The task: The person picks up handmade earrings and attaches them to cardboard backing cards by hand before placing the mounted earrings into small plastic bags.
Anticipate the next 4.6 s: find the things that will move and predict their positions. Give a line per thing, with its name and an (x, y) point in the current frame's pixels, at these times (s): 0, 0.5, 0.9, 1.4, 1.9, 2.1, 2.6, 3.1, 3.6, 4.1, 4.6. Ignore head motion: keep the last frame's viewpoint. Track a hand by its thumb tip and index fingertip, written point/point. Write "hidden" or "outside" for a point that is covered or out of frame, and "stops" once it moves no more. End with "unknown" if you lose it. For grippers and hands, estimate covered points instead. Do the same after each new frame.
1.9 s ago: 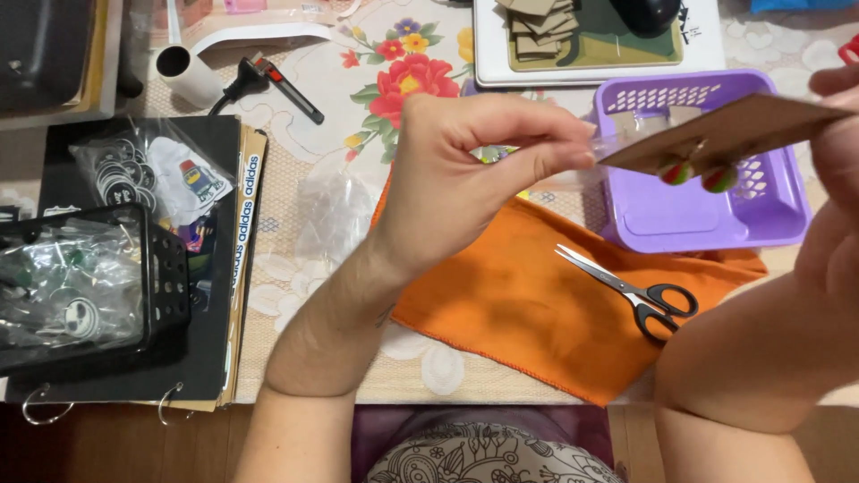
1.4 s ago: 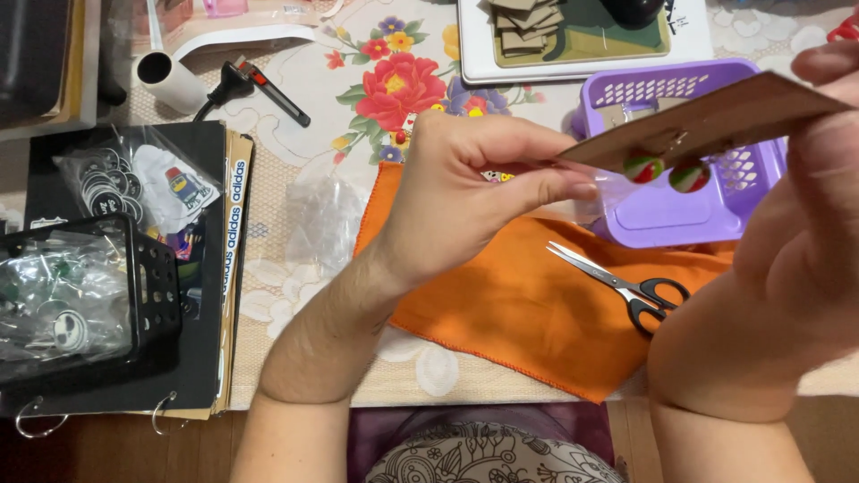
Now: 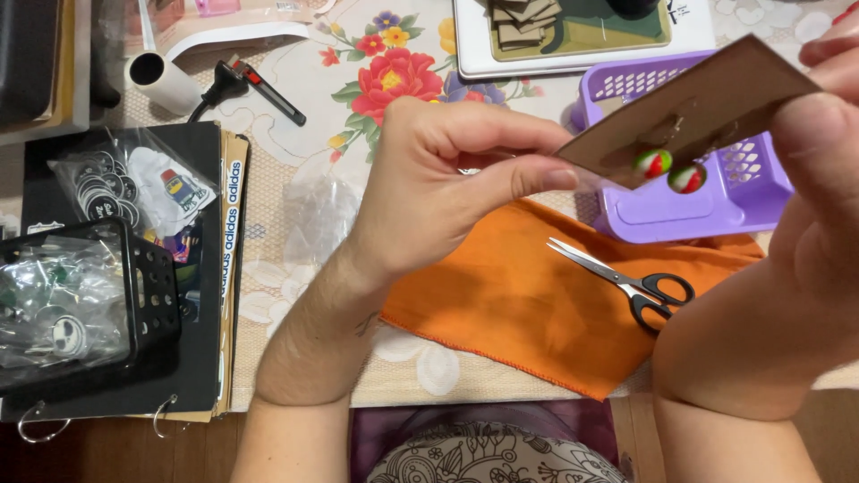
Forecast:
cardboard card with red-green bead earrings: (687, 115) (711, 102) (677, 102) (645, 98) (621, 99) (611, 92) (605, 99) (578, 121) (564, 133) (577, 212) (579, 224)
small clear plastic bag: (580, 188) (573, 181) (576, 184) (579, 163) (572, 184) (566, 185) (550, 177) (542, 162) (539, 159) (543, 188) (530, 187)
left hand: (567, 176)/(569, 146) (563, 165)/(571, 136) (568, 165)/(579, 132) (576, 143)/(586, 125) (586, 163)/(582, 176) (590, 162)/(585, 180) (563, 141)/(559, 152) (542, 129)/(531, 141) (532, 118)/(537, 130) (554, 294)/(594, 154) (547, 268)/(564, 168)
right hand: (784, 97)/(788, 118) (820, 88)/(821, 53) (779, 88)/(765, 75) (716, 74)/(726, 64) (687, 62)/(710, 70) (675, 63)/(704, 68) (661, 80)/(685, 69) (617, 91)/(640, 92) (592, 135)/(616, 100) (672, 202)/(656, 196) (665, 236)/(665, 221)

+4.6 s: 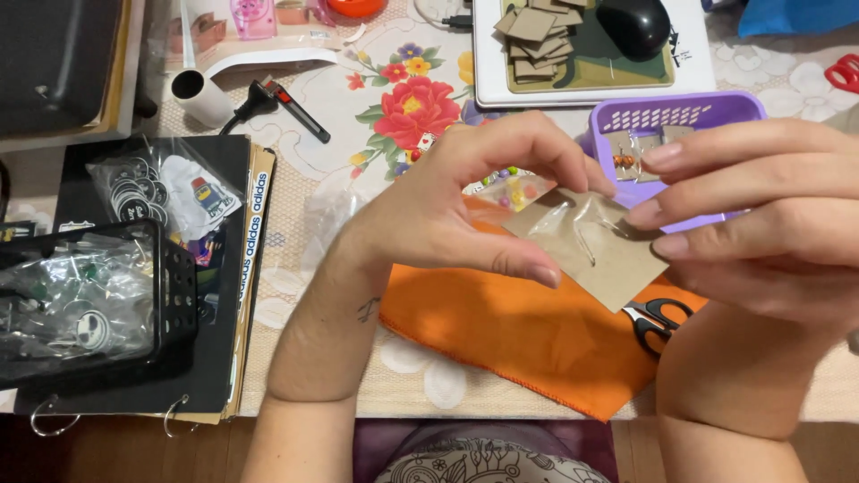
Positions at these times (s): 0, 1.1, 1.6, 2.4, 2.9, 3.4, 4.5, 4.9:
cardboard card with red-green bead earrings: (591, 244) (594, 241) (591, 236) (590, 175) (555, 180) (559, 149) (547, 135) (538, 127)
small clear plastic bag: (550, 208) (549, 203) (556, 205) (584, 175) (558, 167) (562, 129) (557, 110) (548, 101)
left hand: (563, 280)/(581, 192) (543, 237)/(555, 167) (548, 246)/(568, 175) (572, 158)/(586, 149) (563, 134)/(557, 123) (548, 119)/(543, 109) (532, 104)/(528, 100) (512, 88)/(512, 85)
right hand: (670, 259)/(670, 245) (673, 268)/(670, 257) (662, 265)/(671, 251) (628, 165)/(641, 152) (598, 165)/(658, 55) (606, 130)/(618, 105) (553, 172)/(578, 131) (577, 146)/(584, 144)

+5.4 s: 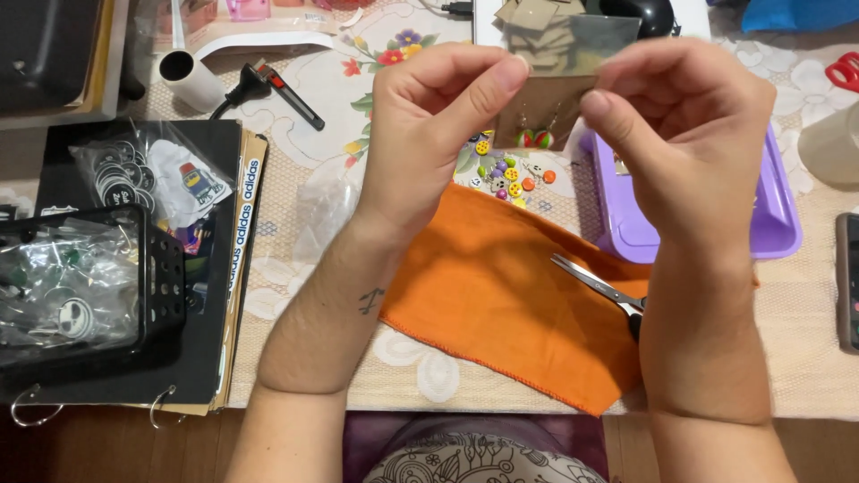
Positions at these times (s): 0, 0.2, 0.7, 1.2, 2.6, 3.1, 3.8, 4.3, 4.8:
cardboard card with red-green bead earrings: (542, 114) (542, 116) (550, 103) (549, 103) (577, 89) (583, 93) (566, 88) (569, 83) (629, 124)
small clear plastic bag: (553, 87) (556, 87) (561, 79) (552, 98) (577, 86) (583, 93) (566, 88) (569, 83) (629, 124)
left hand: (518, 73)/(523, 70) (517, 72)/(521, 70) (538, 94)/(551, 62) (531, 81)/(525, 75) (552, 129)/(546, 43) (556, 127)/(546, 55) (541, 122)/(522, 50) (546, 118)/(530, 43) (588, 162)/(611, 94)
right hand: (583, 97)/(623, 80) (595, 89)/(638, 98) (583, 89)/(614, 56) (564, 103)/(588, 92) (649, 95)/(664, 63) (662, 185)/(663, 196) (642, 198)/(634, 205) (637, 197)/(639, 206) (641, 148)/(660, 147)

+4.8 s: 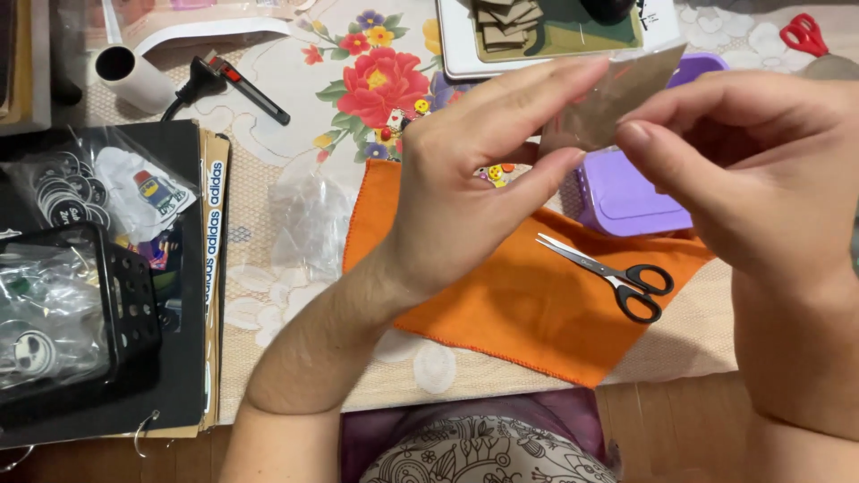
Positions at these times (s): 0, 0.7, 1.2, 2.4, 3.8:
cardboard card with red-green bead earrings: (611, 101) (606, 97) (632, 74) (616, 114) (608, 172)
small clear plastic bag: (611, 101) (606, 97) (637, 65) (616, 114) (608, 172)
left hand: (572, 143)/(596, 71) (580, 146)/(599, 74) (584, 149)/(616, 101) (585, 167)/(591, 76) (524, 99)/(517, 8)
right hand: (622, 124)/(640, 121) (609, 116)/(629, 114) (601, 113)/(624, 120) (626, 217)/(616, 158) (621, 174)/(625, 163)

